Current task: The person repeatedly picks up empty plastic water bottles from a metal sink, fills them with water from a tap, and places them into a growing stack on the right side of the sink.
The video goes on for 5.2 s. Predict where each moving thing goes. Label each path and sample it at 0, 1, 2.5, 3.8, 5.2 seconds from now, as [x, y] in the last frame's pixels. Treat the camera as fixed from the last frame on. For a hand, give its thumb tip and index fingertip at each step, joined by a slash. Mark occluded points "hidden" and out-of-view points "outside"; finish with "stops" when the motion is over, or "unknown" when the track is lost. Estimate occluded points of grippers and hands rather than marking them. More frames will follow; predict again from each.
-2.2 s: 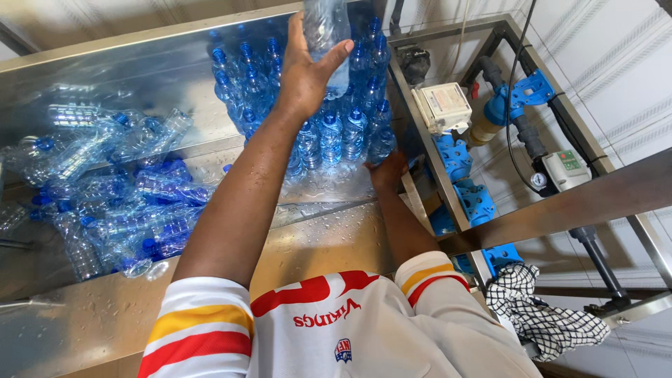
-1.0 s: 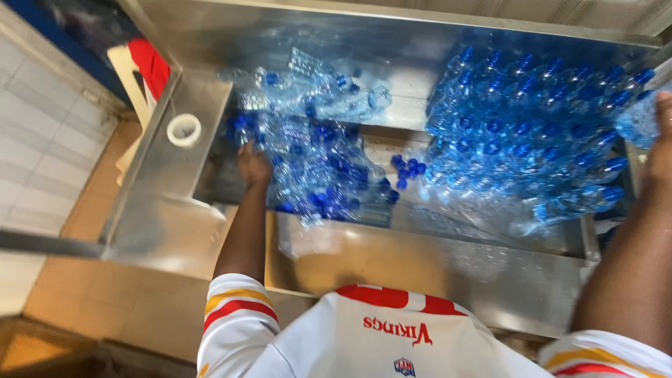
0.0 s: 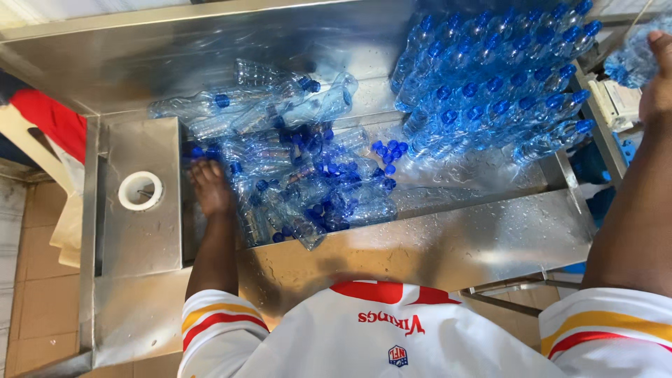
clear plastic bottle with blue neck: [640, 55] outside [571, 160] hidden hidden
clear plastic bottle with blue neck: hidden [526, 55] outside [643, 11] outside
clear plastic bottle with blue neck: hidden hidden hidden [406, 162] [418, 88]
left hand: [221, 188]/[207, 152] [517, 149]/[481, 94] outside [427, 144]/[404, 117] [433, 146]/[405, 103]
right hand: [650, 18]/[664, 11] [632, 27]/outside [540, 168]/[585, 143] [598, 10]/outside [652, 11]/outside

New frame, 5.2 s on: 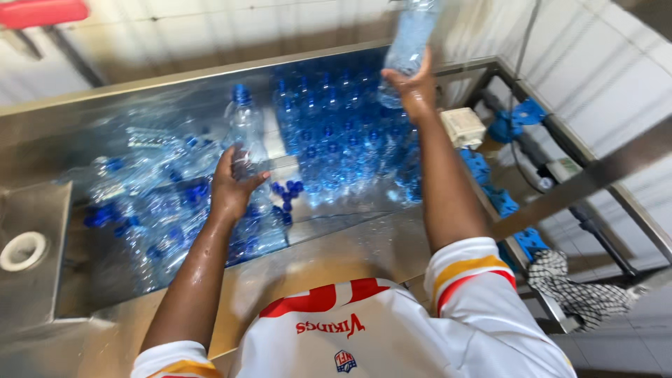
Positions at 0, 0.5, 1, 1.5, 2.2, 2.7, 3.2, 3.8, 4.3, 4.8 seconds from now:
clear plastic bottle with blue neck: [411, 47] [403, 40] [395, 43] [406, 56] [379, 174] [385, 165] [389, 162] hidden hidden hidden
clear plastic bottle with blue neck: [246, 134] [340, 87] [350, 62] [355, 54] [389, 63] [395, 64] [397, 61] [405, 54] [402, 75] [407, 59]
clear plastic bottle with blue neck: [142, 255] [142, 255] [142, 255] [142, 255] [142, 255] [142, 255] [142, 255] [142, 255] [134, 254] [118, 245]
left hand: [269, 177]/[244, 147] [355, 134]/[321, 95] [358, 108]/[333, 66] [357, 97]/[340, 50] [414, 60]/[374, 26] [419, 58]/[380, 23] [421, 55]/[380, 22] [313, 155]/[314, 132] [158, 252]/[121, 272] [124, 245]/[121, 242]
right hand: [372, 63]/[423, 28] [370, 70]/[407, 28] [368, 78]/[401, 32] [386, 96]/[422, 48] [361, 188]/[391, 166] [365, 173]/[396, 181] [375, 174]/[380, 175] [365, 60]/[424, 35] [382, 60]/[408, 53] [370, 60]/[435, 42]

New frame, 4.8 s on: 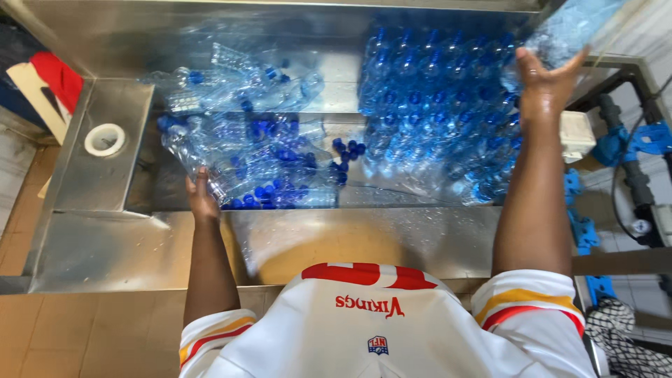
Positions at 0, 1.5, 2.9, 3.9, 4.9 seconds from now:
clear plastic bottle with blue neck: [562, 37] [570, 20] [489, 177] hidden hidden
clear plastic bottle with blue neck: [195, 160] [492, 29] [552, 44] [548, 52] [591, 38]
left hand: [200, 161]/[197, 156] [478, 81]/[470, 22] [590, 60]/outside [242, 110]/[253, 101] [177, 65]/[129, 44]
right hand: [515, 26]/[609, 21] [521, 61]/[564, 23] [452, 187]/[498, 184] [529, 25]/[560, 22] [541, 29]/[635, 27]

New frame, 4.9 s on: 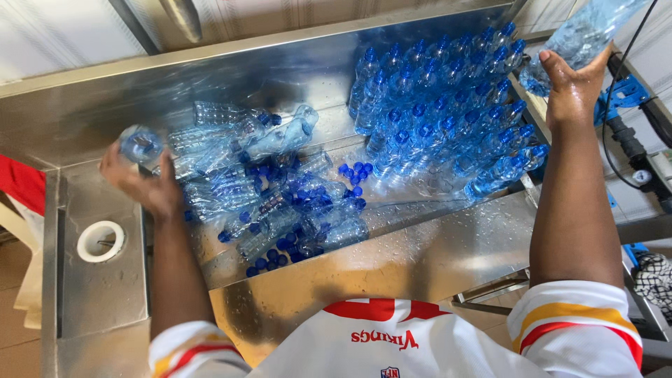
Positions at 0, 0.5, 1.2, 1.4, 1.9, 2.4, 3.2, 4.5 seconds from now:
clear plastic bottle with blue neck: [583, 37] [558, 49] [569, 11] [580, 9] [582, 38] [462, 171] [447, 158] hidden
clear plastic bottle with blue neck: [142, 147] [207, 244] [426, 135] [486, 75] [545, 4] [570, 43] [570, 43] [554, 50]
left hand: [165, 151]/[109, 144] [193, 246]/[160, 234] [449, 162]/[410, 130] [499, 114]/[463, 76] [542, 42]/outside [623, 36]/outside [622, 35]/outside [340, 222]/[316, 200]
right hand: [538, 37]/[626, 21] [526, 39]/[615, 3] [531, 64]/[568, 16] [539, 60]/[578, 5] [544, 91]/[602, 46] [439, 191]/[476, 159] [475, 182]/[467, 165] [531, 24]/outside

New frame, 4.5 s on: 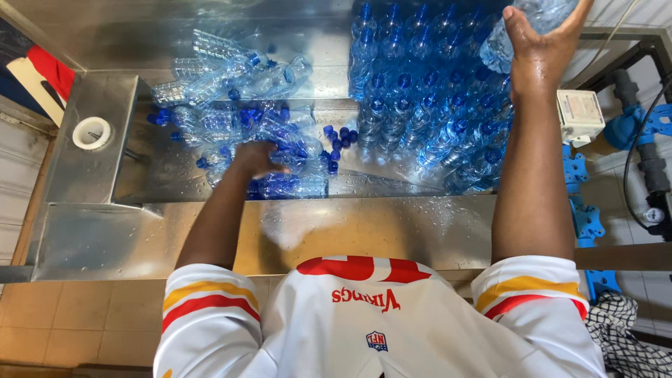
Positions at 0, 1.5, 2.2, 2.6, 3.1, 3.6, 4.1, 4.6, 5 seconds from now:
clear plastic bottle with blue neck: [525, 26] [548, 7] [544, 1] [462, 48] [445, 156] hidden hidden hidden hidden
clear plastic bottle with blue neck: [281, 142] [578, 21] [605, 1] outside [520, 35] [524, 45] [534, 32] outside outside
clear plastic bottle with blue neck: hidden hidden hidden hidden hidden hidden [317, 144] [537, 22] [588, 23]
left hand: [299, 173]/[287, 149] outside outside [487, 74]/[454, 33] [466, 177]/[449, 144] [366, 183]/[357, 161] [322, 177]/[318, 131] [470, 56]/[453, 52] outside
right hand: outside [535, 68]/[532, 16] [549, 48]/outside [521, 30]/outside [486, 25]/outside [501, 21]/outside [497, 22]/outside [489, 92]/outside [536, 62]/[532, 12]

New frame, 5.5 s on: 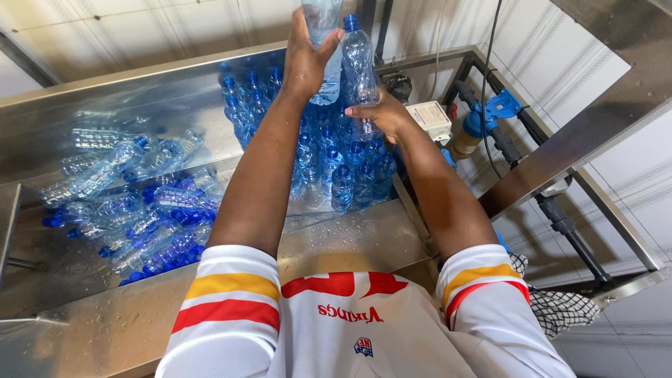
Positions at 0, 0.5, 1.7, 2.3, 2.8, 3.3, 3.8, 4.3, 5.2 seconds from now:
clear plastic bottle with blue neck: [323, 47] [325, 50] [321, 39] [297, 156] [310, 166] hidden hidden hidden hidden
clear plastic bottle with blue neck: [360, 79] [366, 69] [364, 39] [327, 62] [332, 75] [336, 68] [337, 53] [318, 13] [322, 37]
clear plastic bottle with blue neck: hidden hidden hidden hidden hidden [200, 186] [197, 81] [357, 50] [361, 54]
left hand: [352, 18]/outside [354, 16]/outside [347, 17]/outside [295, 154]/[287, 145] [329, 175]/[300, 152] [217, 195]/[216, 191] [215, 106]/[194, 83] [344, 39]/[299, 9] [352, 16]/outside
right hand: [340, 113]/[357, 87] [344, 101]/[371, 76] [353, 85]/[379, 31] [300, 74]/[329, 13] [304, 78]/[337, 31] [311, 73]/[349, 23] [307, 74]/[346, 47] [326, 93]/[329, 67] [337, 93]/[362, 68]

